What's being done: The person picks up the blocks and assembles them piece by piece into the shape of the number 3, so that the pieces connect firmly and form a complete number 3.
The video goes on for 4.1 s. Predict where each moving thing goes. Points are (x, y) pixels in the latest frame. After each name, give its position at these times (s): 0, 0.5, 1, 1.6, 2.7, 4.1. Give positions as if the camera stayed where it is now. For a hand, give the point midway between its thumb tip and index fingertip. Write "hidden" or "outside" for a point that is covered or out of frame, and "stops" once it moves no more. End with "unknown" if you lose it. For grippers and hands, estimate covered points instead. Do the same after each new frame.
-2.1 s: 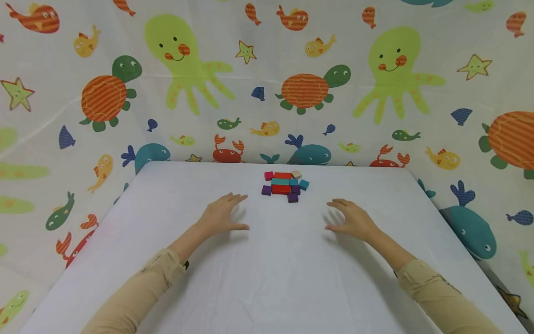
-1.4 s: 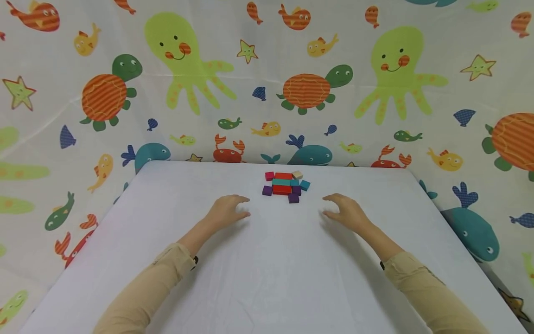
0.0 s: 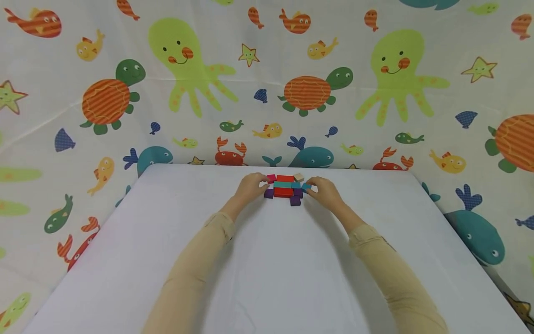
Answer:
left hand: (264, 184) (269, 183) (272, 182) (272, 180) (275, 188) (271, 183)
right hand: (302, 188) (294, 183) (291, 182) (289, 181) (290, 186) (291, 181)

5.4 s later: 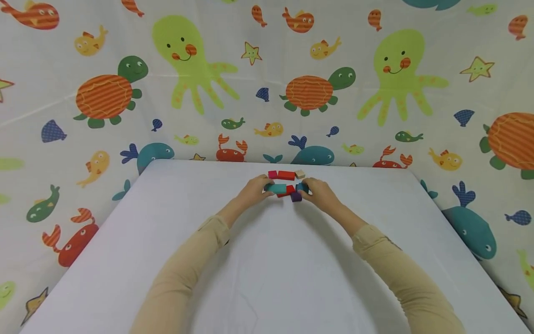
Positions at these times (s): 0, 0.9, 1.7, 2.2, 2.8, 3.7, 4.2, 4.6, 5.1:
long teal block: (278, 188) (274, 209) (278, 213) (280, 217) stops
blue cube: (301, 186) (302, 208) (295, 214) stops
left hand: (269, 190) (267, 211) (269, 215) (273, 218) stops
right hand: (296, 190) (297, 209) (291, 216) stops

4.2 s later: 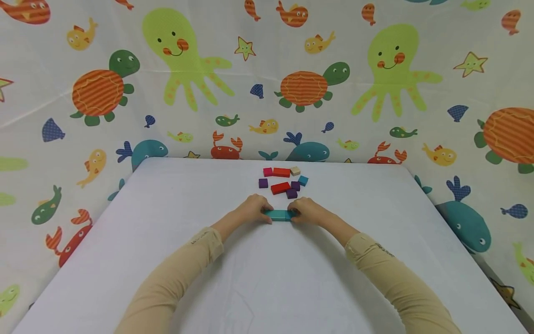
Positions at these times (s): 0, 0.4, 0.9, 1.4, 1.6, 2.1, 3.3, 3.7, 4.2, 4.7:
right hand: (285, 217) (284, 217) (285, 217) (286, 217) (286, 217) (289, 205) (300, 180) stops

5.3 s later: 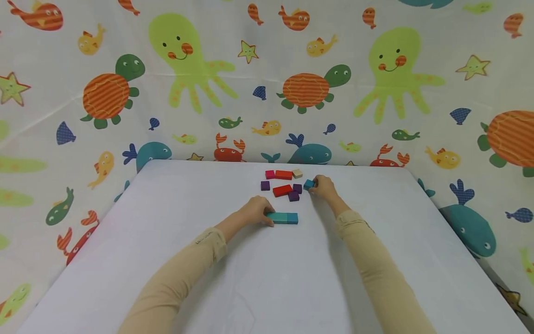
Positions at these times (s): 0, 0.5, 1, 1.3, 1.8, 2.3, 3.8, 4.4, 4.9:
blue cube: (309, 185) (306, 188) (303, 198) (300, 205) (298, 207) stops
right hand: (307, 186) (306, 189) (301, 199) (298, 205) (297, 208) (296, 210) (301, 208) (294, 198) (291, 197)

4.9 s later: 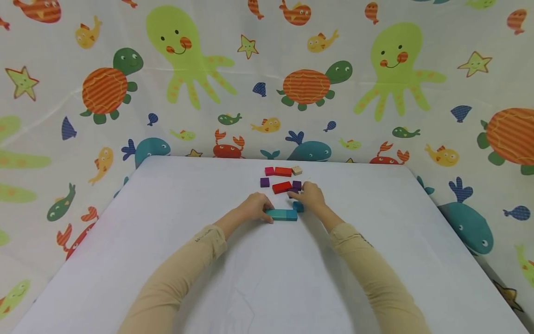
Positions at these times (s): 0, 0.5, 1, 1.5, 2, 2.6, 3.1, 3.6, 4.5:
purple cube: (294, 192) (294, 192) (294, 192) (295, 191) (296, 191) (296, 196) (299, 205) (302, 215) (302, 224)
right hand: (291, 194) (290, 194) (290, 194) (292, 194) (294, 196) (295, 199) (299, 208) (303, 219) (302, 227)

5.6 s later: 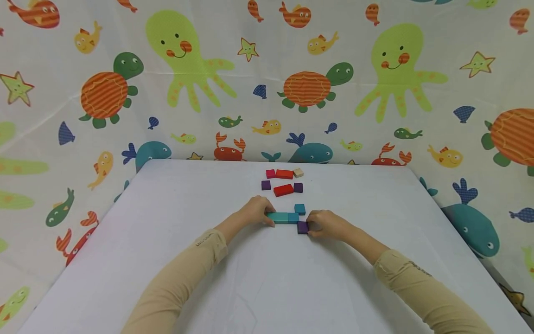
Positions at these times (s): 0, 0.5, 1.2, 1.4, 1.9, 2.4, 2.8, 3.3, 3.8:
right hand: (303, 230) (303, 230) (301, 218) (301, 212) (301, 201) (300, 195) (298, 190) stops

